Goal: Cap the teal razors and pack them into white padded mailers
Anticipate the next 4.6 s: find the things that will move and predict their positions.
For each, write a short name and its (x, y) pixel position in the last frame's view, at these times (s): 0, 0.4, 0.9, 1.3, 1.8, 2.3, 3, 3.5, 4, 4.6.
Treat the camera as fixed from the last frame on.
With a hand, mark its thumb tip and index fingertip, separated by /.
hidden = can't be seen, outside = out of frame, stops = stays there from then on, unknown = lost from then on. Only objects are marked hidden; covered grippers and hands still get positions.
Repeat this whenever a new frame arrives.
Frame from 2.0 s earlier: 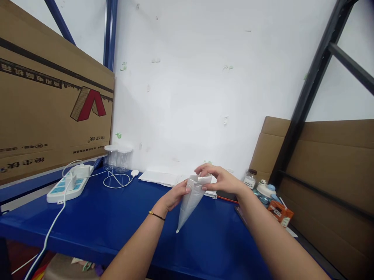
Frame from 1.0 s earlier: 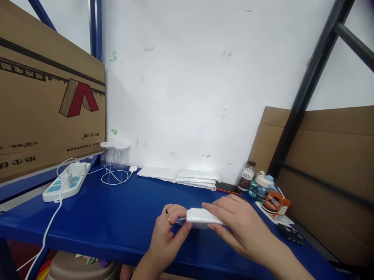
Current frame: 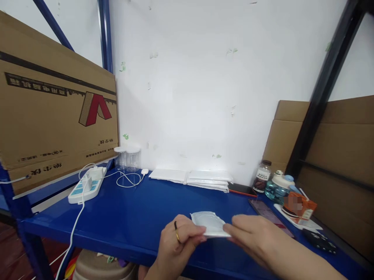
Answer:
white padded mailer: (209, 225) (207, 165) (211, 175) stops
white padded mailer: (169, 175) (169, 175) (169, 175) (167, 175) (179, 199) (202, 176) (181, 170) (168, 183) (165, 190) (157, 194)
bunch of teal razors: hidden hidden hidden hidden hidden hidden (216, 193) (214, 200) (215, 203) (215, 203)
left hand: (199, 235)/(203, 230) (183, 224)/(183, 225) (182, 228)/(183, 229) unknown
right hand: (232, 233)/(230, 236) (227, 162)/(227, 166) (201, 172)/(202, 168) (181, 175)/(179, 175) (201, 202)/(198, 202) (215, 190)/(208, 188) (221, 186)/(221, 195) (222, 190)/(222, 199) (220, 192)/(221, 200) (222, 197)/(219, 195)

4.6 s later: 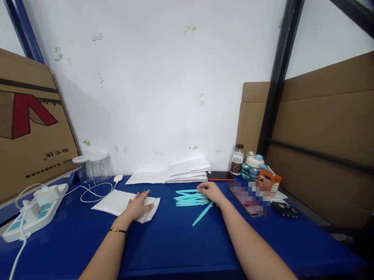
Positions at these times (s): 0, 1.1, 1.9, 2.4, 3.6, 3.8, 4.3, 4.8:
left hand: (153, 206)/(151, 194) (185, 196)/(185, 194) (176, 189)/(178, 186) (183, 192)/(183, 195) (177, 187)/(177, 189) (179, 189)/(180, 188) (181, 191)/(182, 195) (188, 198)/(187, 198)
right hand: (199, 190)/(198, 189) (197, 193)/(198, 193) (203, 188)/(204, 188) (197, 195)/(198, 196) (204, 188)/(204, 187) (202, 194)/(203, 193) (200, 192)/(201, 192) (202, 205)/(203, 202)

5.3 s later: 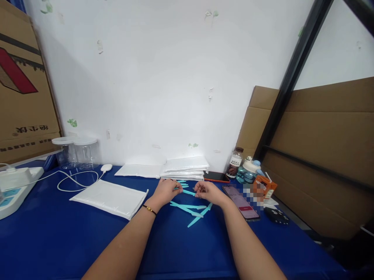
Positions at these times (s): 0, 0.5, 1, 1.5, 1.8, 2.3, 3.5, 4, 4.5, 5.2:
teal razor: (199, 215) (199, 215) (199, 215) (199, 215) (199, 215) (199, 215) (187, 201) (174, 181) hidden hidden
teal razor: (186, 209) (186, 209) (186, 209) (186, 209) (186, 209) (187, 201) hidden hidden hidden hidden
teal razor: (190, 206) (188, 205) (186, 190) (183, 188) (176, 188) hidden hidden hidden hidden hidden
clear razor cap: hidden hidden hidden hidden hidden hidden hidden hidden (195, 194) (190, 201)
left hand: (181, 189)/(180, 192) (183, 193)/(182, 192) (183, 190)/(182, 191) (178, 187)/(178, 188) (170, 183)/(171, 181) (184, 202)/(182, 202) (186, 200)/(185, 201) (172, 180)/(172, 182) (177, 186)/(176, 188) (177, 189)/(175, 190)
right hand: (197, 196)/(197, 193) (201, 209)/(201, 204) (197, 193)/(198, 192) (195, 189)/(193, 189) (201, 186)/(200, 187) (193, 203)/(194, 203) (198, 204)/(197, 204) (207, 186)/(207, 187) (198, 197)/(196, 198) (194, 202)/(193, 201)

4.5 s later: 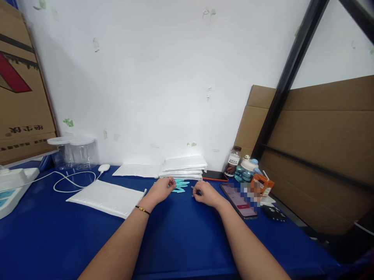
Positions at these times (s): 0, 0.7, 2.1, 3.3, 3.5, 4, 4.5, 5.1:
teal razor: hidden hidden (181, 187) (183, 203) (179, 205) stops
teal razor: hidden hidden hidden hidden hidden (175, 192) (179, 194) (178, 199)
clear razor cap: (193, 194) (189, 200) (191, 187) (192, 203) stops
left hand: (176, 186)/(175, 188) (175, 188)/(174, 190) (176, 189)/(175, 190) (180, 202)/(179, 201) (173, 193)/(173, 190) (171, 190)/(171, 194) (173, 192)/(173, 195) (172, 189)/(174, 185)
right hand: (196, 196)/(194, 197) (193, 201)/(192, 200) (197, 189)/(196, 189) (199, 199)/(198, 199) (207, 191)/(208, 192) (199, 196)/(198, 198) (194, 194)/(192, 197) (204, 186)/(201, 188)

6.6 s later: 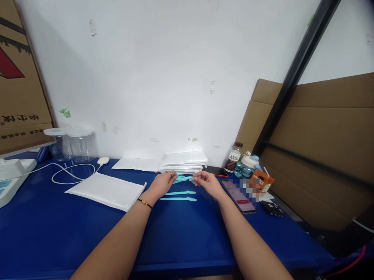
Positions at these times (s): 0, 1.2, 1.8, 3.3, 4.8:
teal razor: (182, 179) (182, 193) (179, 192) hidden hidden
left hand: (177, 176)/(176, 180) (178, 188)/(177, 188) (171, 184)/(171, 186) (179, 191)/(177, 192) (177, 178)/(175, 184)
right hand: (195, 178)/(194, 178) (213, 183)/(213, 183) (206, 179)/(207, 178) (198, 176)/(200, 182) (193, 179)/(190, 180)

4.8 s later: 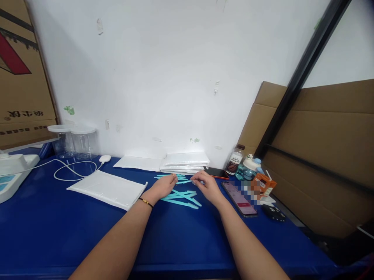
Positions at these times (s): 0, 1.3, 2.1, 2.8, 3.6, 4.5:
left hand: (178, 178)/(176, 184) (171, 183)/(170, 185) (171, 184)/(172, 184) (170, 184)/(171, 186) (173, 185)/(175, 187) (181, 191)/(180, 192)
right hand: (195, 180)/(192, 181) (198, 189)/(197, 188) (196, 185)/(194, 185) (195, 189)/(195, 188) (191, 189)/(191, 189) (195, 184)/(193, 184)

